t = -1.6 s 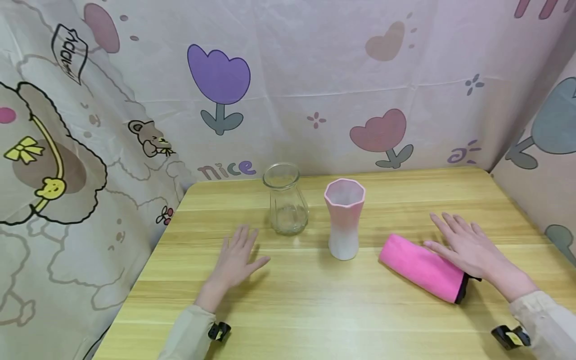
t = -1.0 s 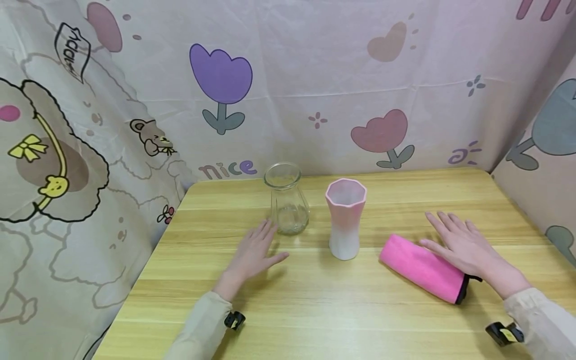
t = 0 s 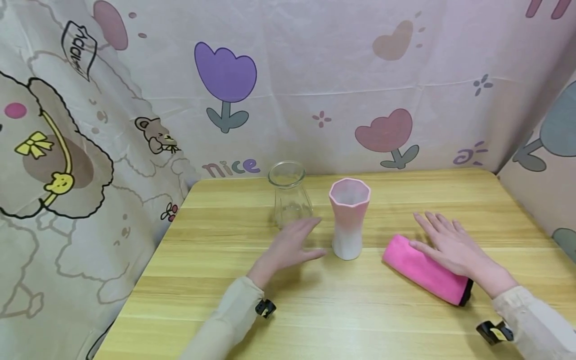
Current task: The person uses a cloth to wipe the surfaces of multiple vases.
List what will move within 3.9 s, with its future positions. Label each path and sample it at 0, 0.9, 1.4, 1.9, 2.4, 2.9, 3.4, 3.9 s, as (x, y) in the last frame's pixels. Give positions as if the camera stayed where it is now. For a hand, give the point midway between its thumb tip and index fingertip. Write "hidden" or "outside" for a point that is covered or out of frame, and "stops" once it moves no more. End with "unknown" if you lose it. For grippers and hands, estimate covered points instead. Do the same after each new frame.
rolled pink cloth: (426, 272) (426, 272) (424, 271) (423, 270) (422, 268) (407, 234) (381, 215) (377, 217)
left hand: (319, 237) (337, 224) (342, 223) stops
right hand: (412, 228) (396, 234) (393, 249) (393, 252) (390, 251) (394, 215) (373, 202) (369, 200)

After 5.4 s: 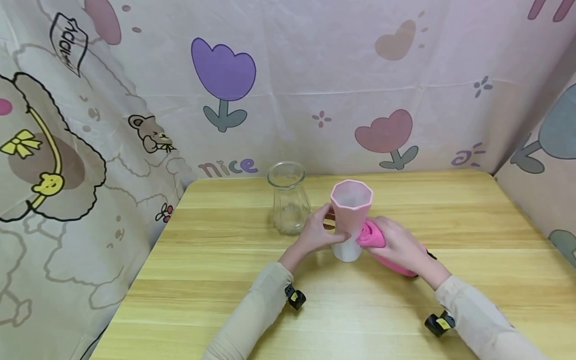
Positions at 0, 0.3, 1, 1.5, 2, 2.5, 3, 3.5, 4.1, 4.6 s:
rolled pink cloth: (387, 250) (387, 249) (381, 249) (393, 260) (392, 230) (382, 224) (387, 230) (384, 248) (385, 252) (391, 257)
right hand: (360, 237) (362, 236) (356, 235) (359, 248) (374, 213) (365, 212) (368, 218) (359, 233) (355, 237) (359, 240)

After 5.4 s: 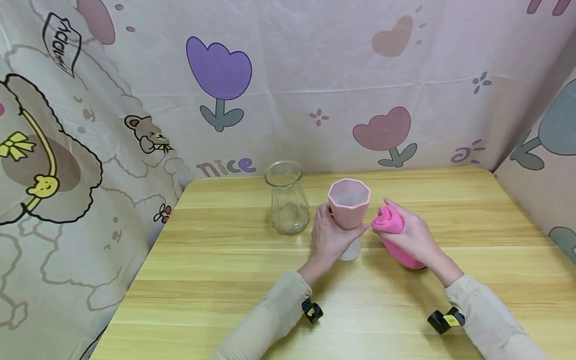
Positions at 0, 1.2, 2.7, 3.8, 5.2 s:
rolled pink cloth: (395, 237) (391, 243) (379, 241) (383, 254) (380, 244)
left hand: (347, 217) (333, 215) (333, 221) stops
right hand: (377, 216) (371, 222) (352, 226) (349, 244) (350, 224)

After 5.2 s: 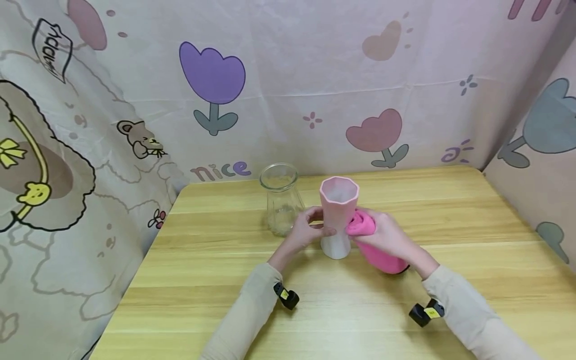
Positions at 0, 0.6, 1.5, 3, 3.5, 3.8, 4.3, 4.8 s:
rolled pink cloth: (374, 243) (373, 250) (378, 251) (382, 237) (381, 240) (377, 243) (376, 212) (364, 229)
left hand: (329, 222) (328, 222) (328, 222) (328, 212) (325, 210) (323, 210) (322, 221) (322, 221)
right hand: (345, 225) (344, 236) (350, 239) (362, 219) (360, 222) (357, 224) (360, 193) (340, 215)

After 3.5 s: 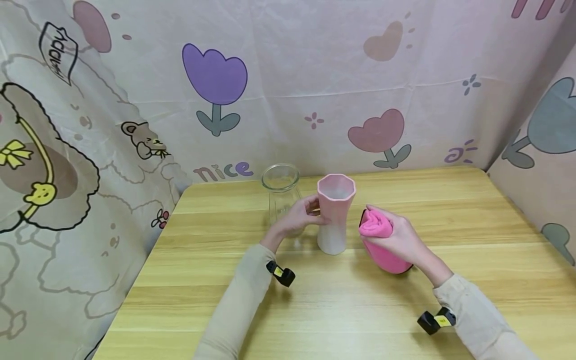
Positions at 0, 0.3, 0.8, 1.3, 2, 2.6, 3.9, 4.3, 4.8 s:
rolled pink cloth: (383, 241) (379, 244) (377, 212) (366, 230) (365, 234) (365, 241) (364, 230) (366, 233) (369, 245)
right hand: (362, 222) (358, 224) (361, 194) (342, 215) (340, 220) (340, 231) (342, 212) (343, 216) (341, 233)

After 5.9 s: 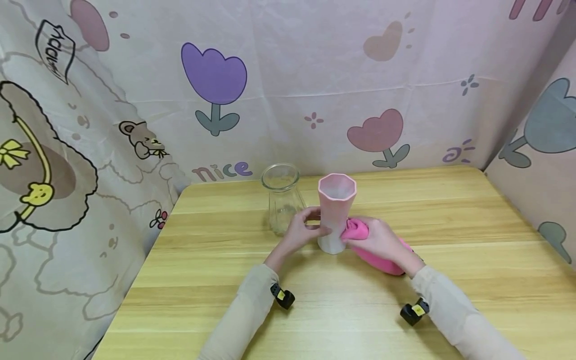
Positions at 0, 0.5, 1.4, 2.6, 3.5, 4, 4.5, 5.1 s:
rolled pink cloth: (371, 248) (380, 224) (380, 224) (372, 209) (368, 236) (367, 241) (370, 246) (380, 214)
left hand: (324, 221) (331, 209) (331, 214) (319, 222) stops
right hand: (340, 234) (365, 203) (365, 204) (357, 192) (341, 223) (339, 233) (338, 239) (357, 197)

